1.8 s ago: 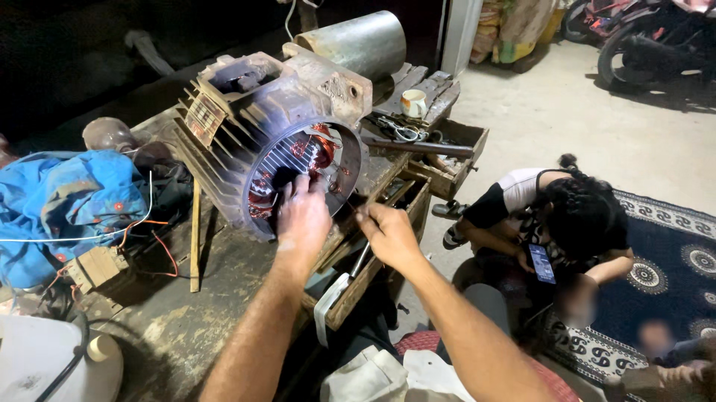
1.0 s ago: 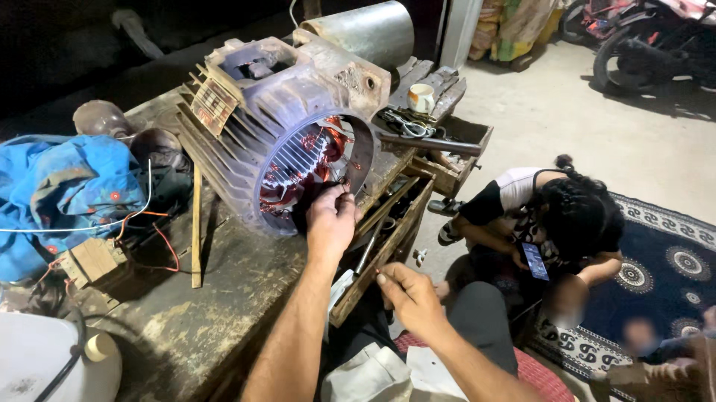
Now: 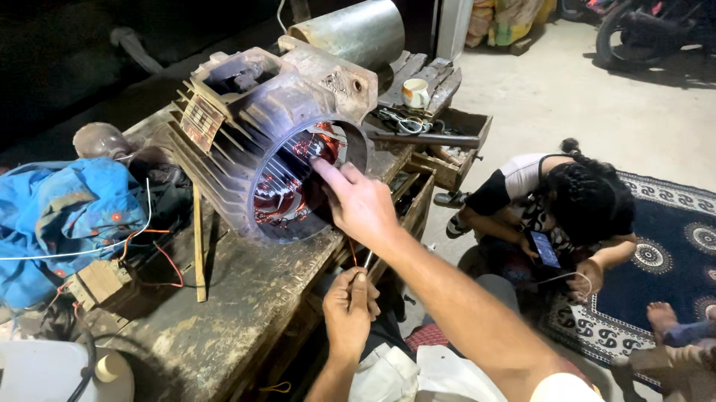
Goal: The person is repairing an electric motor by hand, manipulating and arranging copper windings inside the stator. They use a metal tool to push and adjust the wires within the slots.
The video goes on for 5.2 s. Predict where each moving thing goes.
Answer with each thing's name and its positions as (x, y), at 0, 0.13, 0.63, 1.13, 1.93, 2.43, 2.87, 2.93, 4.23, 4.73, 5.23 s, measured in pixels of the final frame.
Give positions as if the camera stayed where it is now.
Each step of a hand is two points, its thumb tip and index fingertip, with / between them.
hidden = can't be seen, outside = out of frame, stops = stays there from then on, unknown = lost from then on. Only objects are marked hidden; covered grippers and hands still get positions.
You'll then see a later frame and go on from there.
thin copper winding wire leads: (351, 248) (352, 252) (330, 209) (339, 179) (343, 231) (332, 192) (346, 234) (345, 236) (337, 179) (308, 154) (305, 159)
left hand: (364, 275)/(371, 271) (365, 278)/(370, 279) (324, 224)/(322, 208) (319, 149)/(323, 148) (349, 259)/(357, 253) (321, 221)/(325, 210) (321, 167)/(325, 162) (324, 176)/(328, 172) (309, 172)/(292, 147) (303, 157)/(296, 145) (303, 166)/(300, 159)
right hand: (332, 193)/(321, 164) (333, 186)/(317, 164) (330, 195)/(338, 186) (351, 298)/(370, 278) (324, 178)/(334, 172) (349, 207)/(340, 199) (367, 264)/(360, 255) (371, 266)/(364, 258) (360, 194)/(355, 192) (326, 175)/(316, 153) (316, 175)/(309, 148)

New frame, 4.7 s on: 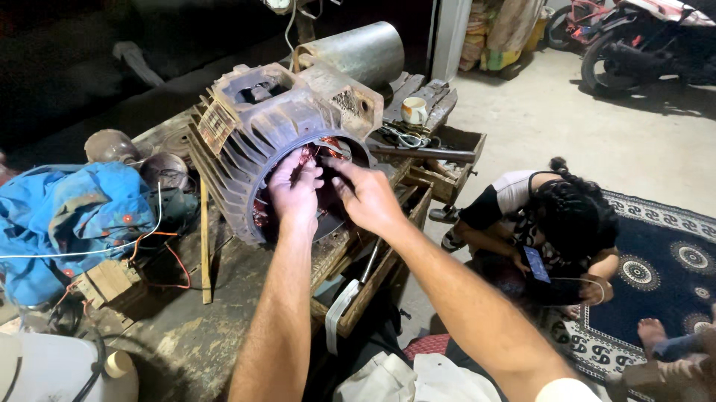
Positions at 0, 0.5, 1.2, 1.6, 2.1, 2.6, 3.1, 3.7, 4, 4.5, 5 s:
thin copper winding wire leads: (319, 160) (315, 164) (326, 181) (328, 189) (341, 182) (338, 178) (341, 197) (352, 207) (341, 193) (342, 189) (359, 195)
left hand: (313, 162)/(307, 150) (312, 171)/(311, 164) (320, 193)/(313, 184) (319, 196)/(315, 184) (313, 179)/(303, 175) (322, 174)/(322, 170) (331, 171)/(330, 163) (326, 182)/(337, 180) (325, 175)/(335, 172) (332, 155)/(336, 156) (333, 173)/(341, 170)
right hand: (336, 180)/(327, 158) (326, 180)/(320, 153) (335, 192)/(335, 173) (340, 200)/(338, 182) (357, 197)/(353, 187) (349, 192)/(344, 174) (340, 232)/(354, 212) (363, 196)/(361, 187) (342, 186)/(336, 176) (345, 205)/(349, 202) (373, 222)/(374, 228)

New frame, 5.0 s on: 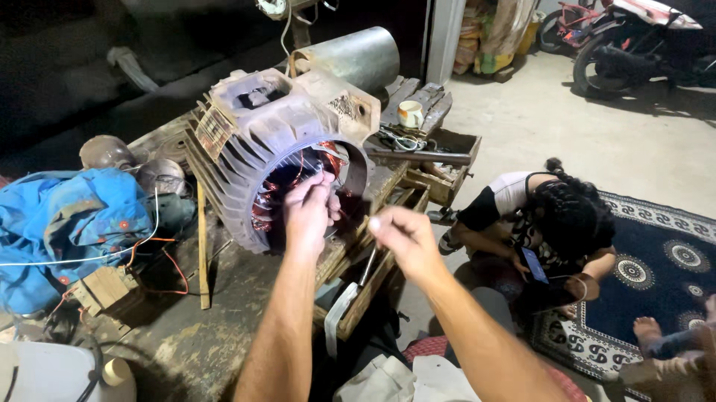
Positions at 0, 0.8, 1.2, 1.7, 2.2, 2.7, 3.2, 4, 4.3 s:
thin copper winding wire leads: (351, 203) (322, 207) (309, 181) (299, 187) (301, 172) (326, 227) (311, 214) (348, 223) (340, 223)
left hand: (326, 182)/(333, 179) (315, 273)/(315, 265) (308, 193)/(296, 180) (319, 218)/(308, 212) (322, 292)/(323, 281) (307, 153)/(312, 148) (316, 243)/(324, 232) (318, 176)/(314, 166) (323, 199)/(328, 191)
right hand: (366, 230)/(367, 236) (340, 218)/(333, 219) (407, 266)/(402, 266) (306, 180)/(309, 167) (310, 176)/(299, 169) (338, 255)/(329, 250) (318, 195)/(323, 182) (379, 257)/(379, 265) (399, 264)/(399, 270)

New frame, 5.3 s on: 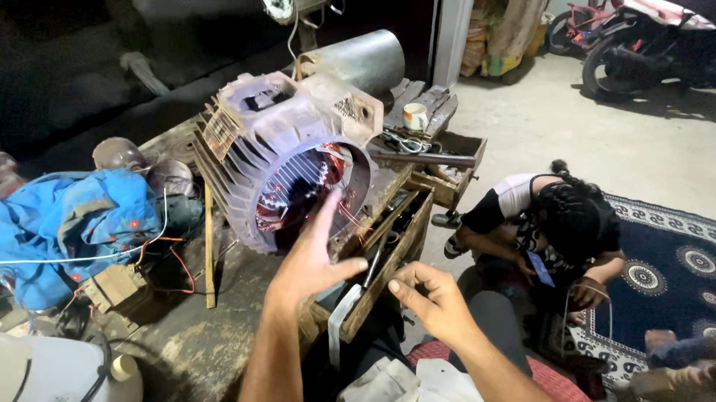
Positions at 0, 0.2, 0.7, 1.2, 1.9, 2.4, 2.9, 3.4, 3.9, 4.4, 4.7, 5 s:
thin copper winding wire leads: (349, 217) (349, 217) (349, 217) (342, 204) (309, 175) (299, 175) (304, 215) (321, 201) (313, 224) (319, 204) (344, 208) (338, 214)
left hand: (354, 256)/(331, 184) (331, 260)/(320, 192) (303, 177)/(296, 161) (288, 159)/(289, 152) (279, 167)/(295, 156) (277, 168)/(296, 161) (284, 159)/(297, 152) (296, 183)/(296, 170) (330, 262)/(335, 252) (302, 233)/(308, 222) (313, 176)/(328, 177) (296, 180)/(315, 181)
right hand: (393, 282)/(395, 286) (396, 282)/(396, 286) (376, 303)/(378, 307) (370, 313)/(373, 316) (323, 196)/(315, 174) (308, 190)/(313, 177) (318, 275)/(325, 252) (344, 219)/(346, 211) (289, 162)/(283, 160) (355, 229)/(342, 222) (411, 244)/(400, 241) (424, 255)/(414, 248)

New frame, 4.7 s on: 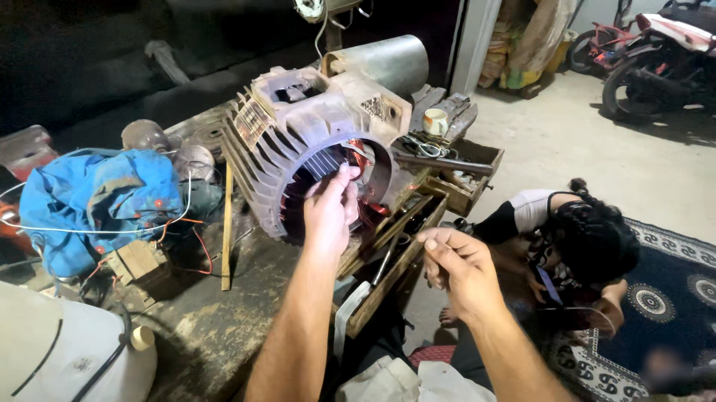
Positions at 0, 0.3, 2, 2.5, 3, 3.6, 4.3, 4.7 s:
thin copper winding wire leads: (375, 204) (365, 210) hidden hidden (345, 206) (357, 201) (335, 181) (357, 164)
left hand: (343, 173)/(356, 175) (325, 175)/(343, 178) (335, 167)/(341, 163) (373, 177)/(374, 172) (356, 230)/(355, 223) (350, 273)/(349, 263) (363, 279)/(364, 271) (365, 279)/(368, 272)
right hand: (433, 246)/(422, 242) (444, 258)/(434, 250) outside outside (371, 278)/(362, 251) (306, 199)/(309, 153) (302, 185)/(306, 164) (298, 165)/(306, 165)

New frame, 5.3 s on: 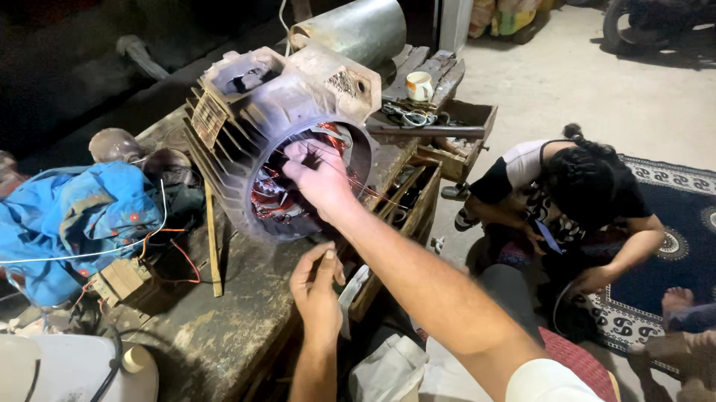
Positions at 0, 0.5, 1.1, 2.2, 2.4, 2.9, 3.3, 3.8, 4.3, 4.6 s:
thin copper winding wire leads: (352, 181) (315, 177) (319, 185) (335, 184) (331, 186) (329, 190) (324, 201) (329, 200) (327, 205) (326, 206)
left hand: (332, 255)/(333, 246) (295, 227)/(295, 217) (282, 206)/(280, 190) (287, 172)/(294, 162) (284, 177)/(291, 168) (286, 176)/(289, 170) (289, 181)/(298, 173) (297, 186)/(302, 179) (313, 196)/(315, 190) (313, 201)/(313, 194)
right hand: (288, 167)/(288, 158) (289, 170)/(288, 169) (293, 172)/(293, 180) (343, 188)/(342, 185) (340, 189)/(336, 186) (320, 211)/(327, 218) (331, 212)/(326, 204) (330, 213)/(332, 208) (332, 215)/(333, 202) (331, 209)/(333, 203)

